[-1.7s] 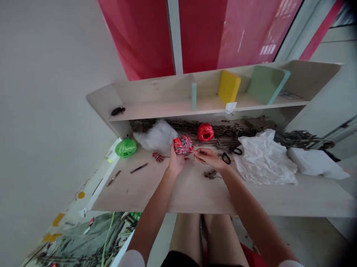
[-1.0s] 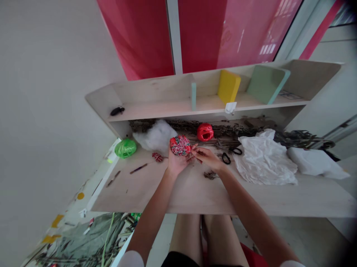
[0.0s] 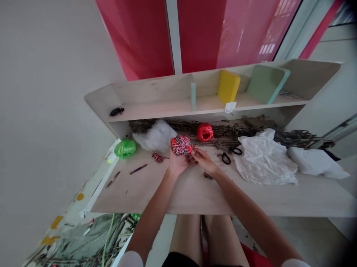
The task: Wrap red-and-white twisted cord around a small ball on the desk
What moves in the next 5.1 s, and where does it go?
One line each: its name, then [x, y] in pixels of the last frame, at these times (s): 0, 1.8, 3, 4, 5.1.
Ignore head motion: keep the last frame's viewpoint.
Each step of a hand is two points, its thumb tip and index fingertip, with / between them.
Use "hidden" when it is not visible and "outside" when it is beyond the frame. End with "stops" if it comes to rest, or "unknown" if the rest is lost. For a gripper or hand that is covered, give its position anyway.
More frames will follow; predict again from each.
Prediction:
red patterned ball: [181, 145] [189, 142] [184, 147] [180, 147] [183, 148]
red-and-white twisted cord bundle: [157, 157] [157, 157] [157, 157] [193, 156] [192, 154]
left hand: [175, 142]/[191, 145] [177, 144]/[180, 141] [185, 146]/[184, 142] [176, 143]/[178, 140] [183, 144]/[182, 141]
right hand: [191, 151]/[192, 155] [201, 143]/[197, 146] [191, 148]/[190, 153] [199, 147]/[201, 151] [197, 149]/[201, 155]

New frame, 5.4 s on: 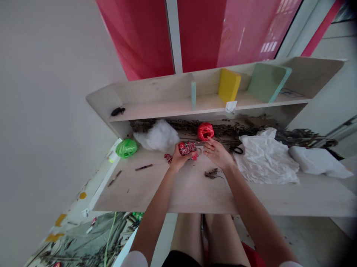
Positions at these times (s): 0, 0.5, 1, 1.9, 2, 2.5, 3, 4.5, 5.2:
red patterned ball: [188, 150] [191, 152] [178, 145] [183, 146] [182, 145] [186, 147] [189, 148] [184, 146] [182, 145]
red-and-white twisted cord bundle: [168, 158] [168, 157] [176, 157] [191, 158] [191, 158] [167, 156] stops
left hand: [194, 153]/[185, 145] [193, 153]/[191, 145] [177, 141]/[176, 137] [178, 141]/[180, 138] [177, 141]/[180, 139] [179, 141]/[189, 142] unknown
right hand: [209, 140]/[210, 144] [234, 130]/[232, 138] unknown

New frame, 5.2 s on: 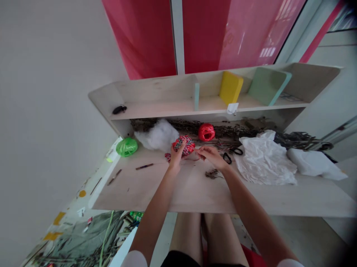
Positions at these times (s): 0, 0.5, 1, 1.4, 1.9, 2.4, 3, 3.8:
red patterned ball: [184, 145] [184, 146] [178, 144] [182, 145] [187, 148] [191, 149] [190, 148] [190, 147]
red-and-white twisted cord bundle: [168, 156] [168, 156] [194, 157] [197, 157] [168, 157] stops
left hand: [185, 141]/[181, 139] [180, 140]/[180, 138] [174, 138]/[175, 137] [181, 140]/[180, 138] [187, 142]/[186, 139] [190, 144]/[189, 141] [197, 148]/[190, 144] [196, 148]/[188, 144]
right hand: [197, 150]/[199, 155] [206, 141]/[206, 148] [204, 150]/[206, 147] [223, 145]/[225, 143] [224, 145]/[225, 145] [220, 136]/[224, 139] [203, 146]/[204, 144] [199, 149]/[201, 146]

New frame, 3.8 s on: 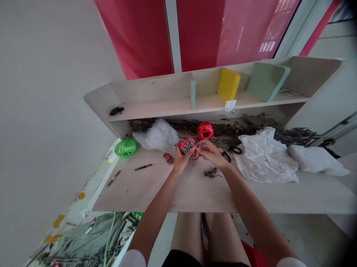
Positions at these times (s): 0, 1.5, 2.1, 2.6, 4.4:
red-and-white twisted cord bundle: [168, 158] [167, 157] [168, 157] [168, 157] [192, 160]
left hand: [194, 147]/[186, 143] [183, 140]/[180, 140] stops
right hand: [196, 149]/[199, 146] [193, 148]/[193, 155] [190, 149]/[195, 159] [186, 157]/[186, 148] [194, 149]/[194, 154]

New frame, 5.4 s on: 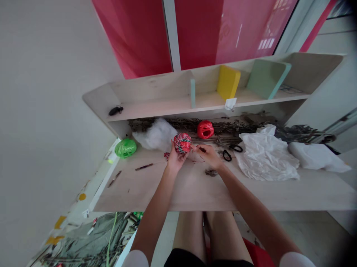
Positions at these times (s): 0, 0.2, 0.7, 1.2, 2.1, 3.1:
red patterned ball: [182, 143] [185, 145] [185, 146] [198, 159] [191, 151] [187, 148]
red-and-white twisted cord bundle: [167, 156] [167, 156] [171, 155] [171, 155] [204, 148] [202, 153]
left hand: [173, 141]/[184, 140] [175, 142]/[188, 143] [178, 143]/[190, 144] [194, 149]/[197, 148] [196, 154]/[190, 146] [191, 150]/[186, 142]
right hand: [192, 147]/[194, 153] [193, 146]/[197, 153] [198, 143]/[202, 150] [203, 141]/[204, 149] [204, 142]/[203, 147] [207, 142]/[206, 147]

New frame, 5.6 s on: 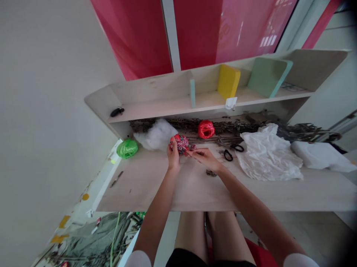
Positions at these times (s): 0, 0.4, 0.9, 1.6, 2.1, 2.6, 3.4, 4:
red patterned ball: [180, 145] [181, 145] [182, 145] [182, 146] [183, 146] [187, 148] [193, 146] [190, 147]
red-and-white twisted cord bundle: [189, 152] [191, 149] [192, 149] [191, 155] [194, 157] [195, 159] [199, 158] [199, 159]
left hand: [173, 139]/[177, 140] [171, 139]/[181, 139] [172, 140]/[186, 140] [172, 141]/[185, 139] [178, 143]/[187, 140] [183, 145]/[191, 144] [187, 143]/[190, 145] [194, 146]/[192, 143]
right hand: [190, 152]/[189, 159] [189, 152]/[189, 159] [189, 152]/[189, 159] [191, 151]/[191, 157] [193, 149]/[194, 155] [196, 147]/[199, 154] [200, 142]/[204, 149] [197, 145]/[201, 152]

